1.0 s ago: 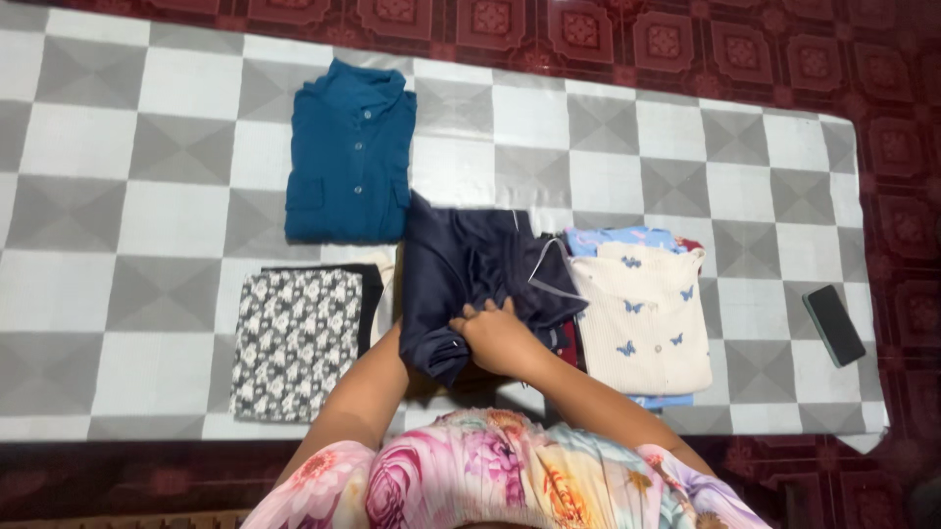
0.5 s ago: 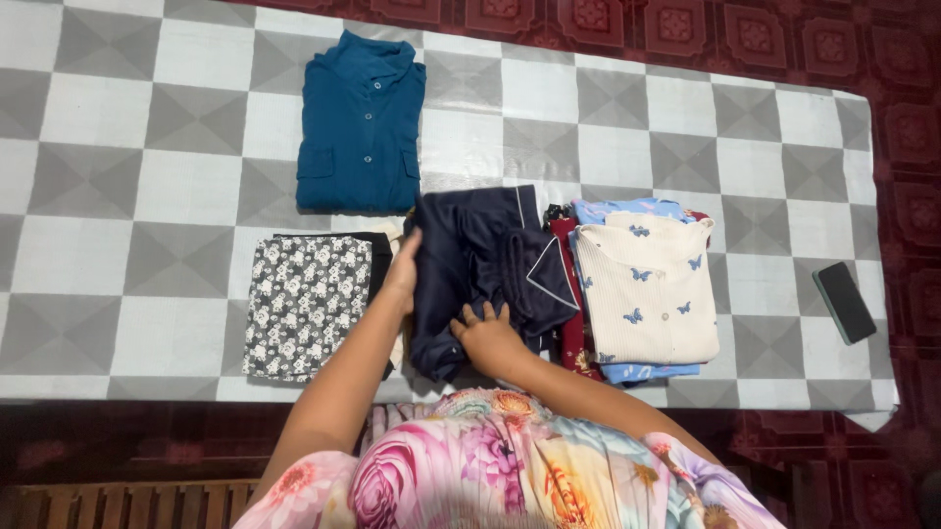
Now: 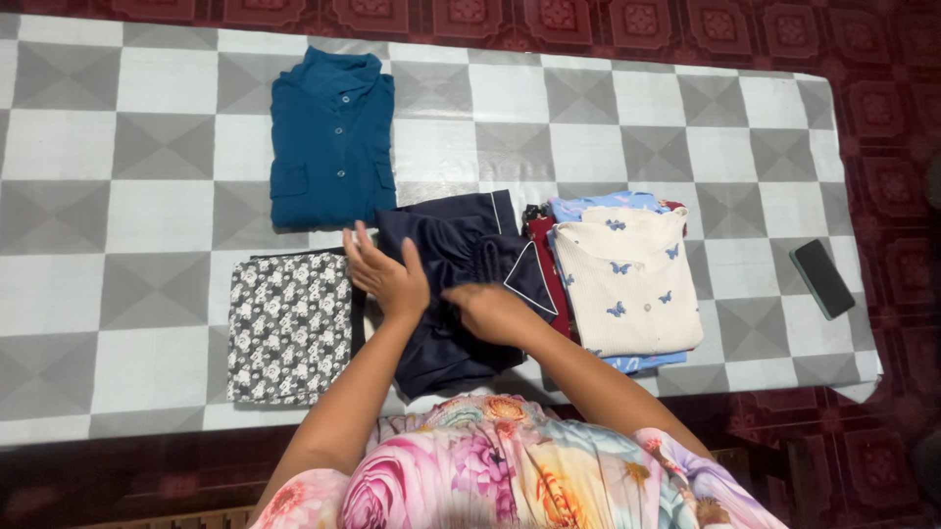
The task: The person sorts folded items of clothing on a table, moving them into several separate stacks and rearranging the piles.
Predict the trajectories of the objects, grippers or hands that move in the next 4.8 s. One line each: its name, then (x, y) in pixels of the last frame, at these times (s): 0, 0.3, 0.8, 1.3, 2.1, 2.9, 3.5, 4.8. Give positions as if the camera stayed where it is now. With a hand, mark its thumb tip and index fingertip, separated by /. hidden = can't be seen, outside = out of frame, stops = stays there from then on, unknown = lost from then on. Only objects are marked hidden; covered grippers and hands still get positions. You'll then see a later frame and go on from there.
navy satin garment with white piping: (459, 279) (458, 282) (462, 285) (462, 287) (463, 291) (441, 297) stops
folded teal button shirt: (332, 144) (332, 144) (332, 144) (332, 144) (332, 144) (332, 144) (331, 151) (432, 287)
left hand: (408, 241)/(359, 225) (463, 270)/(450, 235) (478, 278)/(469, 239) (493, 294)/(482, 252) (490, 297)/(478, 256) (432, 286)/(409, 249) (448, 305)/(433, 263) (386, 254)/(401, 257)
right hand: (462, 313)/(445, 295) (471, 285)/(459, 266) (505, 278)/(510, 253) (518, 341)/(521, 349) (547, 329)/(559, 320) (443, 305)/(464, 264) (363, 199)/(395, 199) (480, 334)/(483, 313)

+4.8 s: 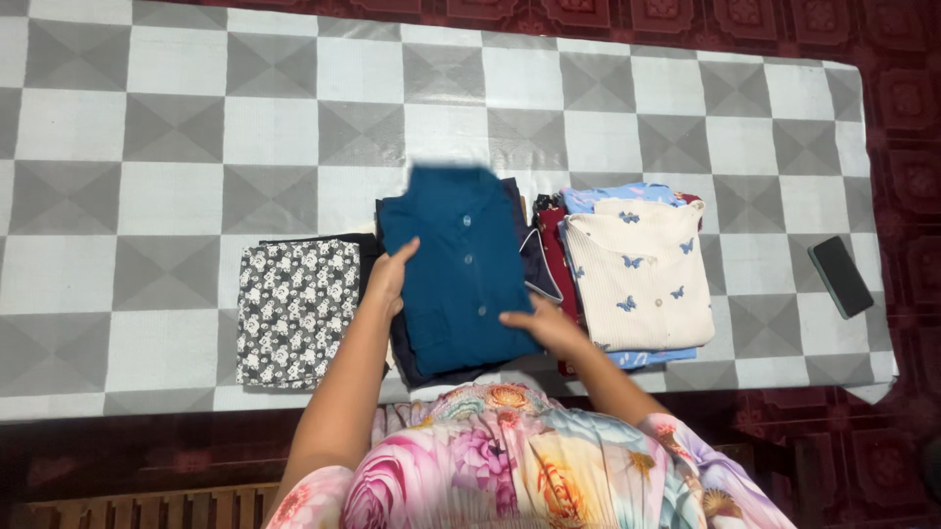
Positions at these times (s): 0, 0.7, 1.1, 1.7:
left hand: (412, 234)/(425, 238) (438, 237)/(393, 203) (479, 290)/(463, 251) (459, 298)/(437, 256)
right hand: (503, 317)/(505, 298) (490, 311)/(496, 277) (481, 310)/(483, 277) (474, 381)/(460, 351)

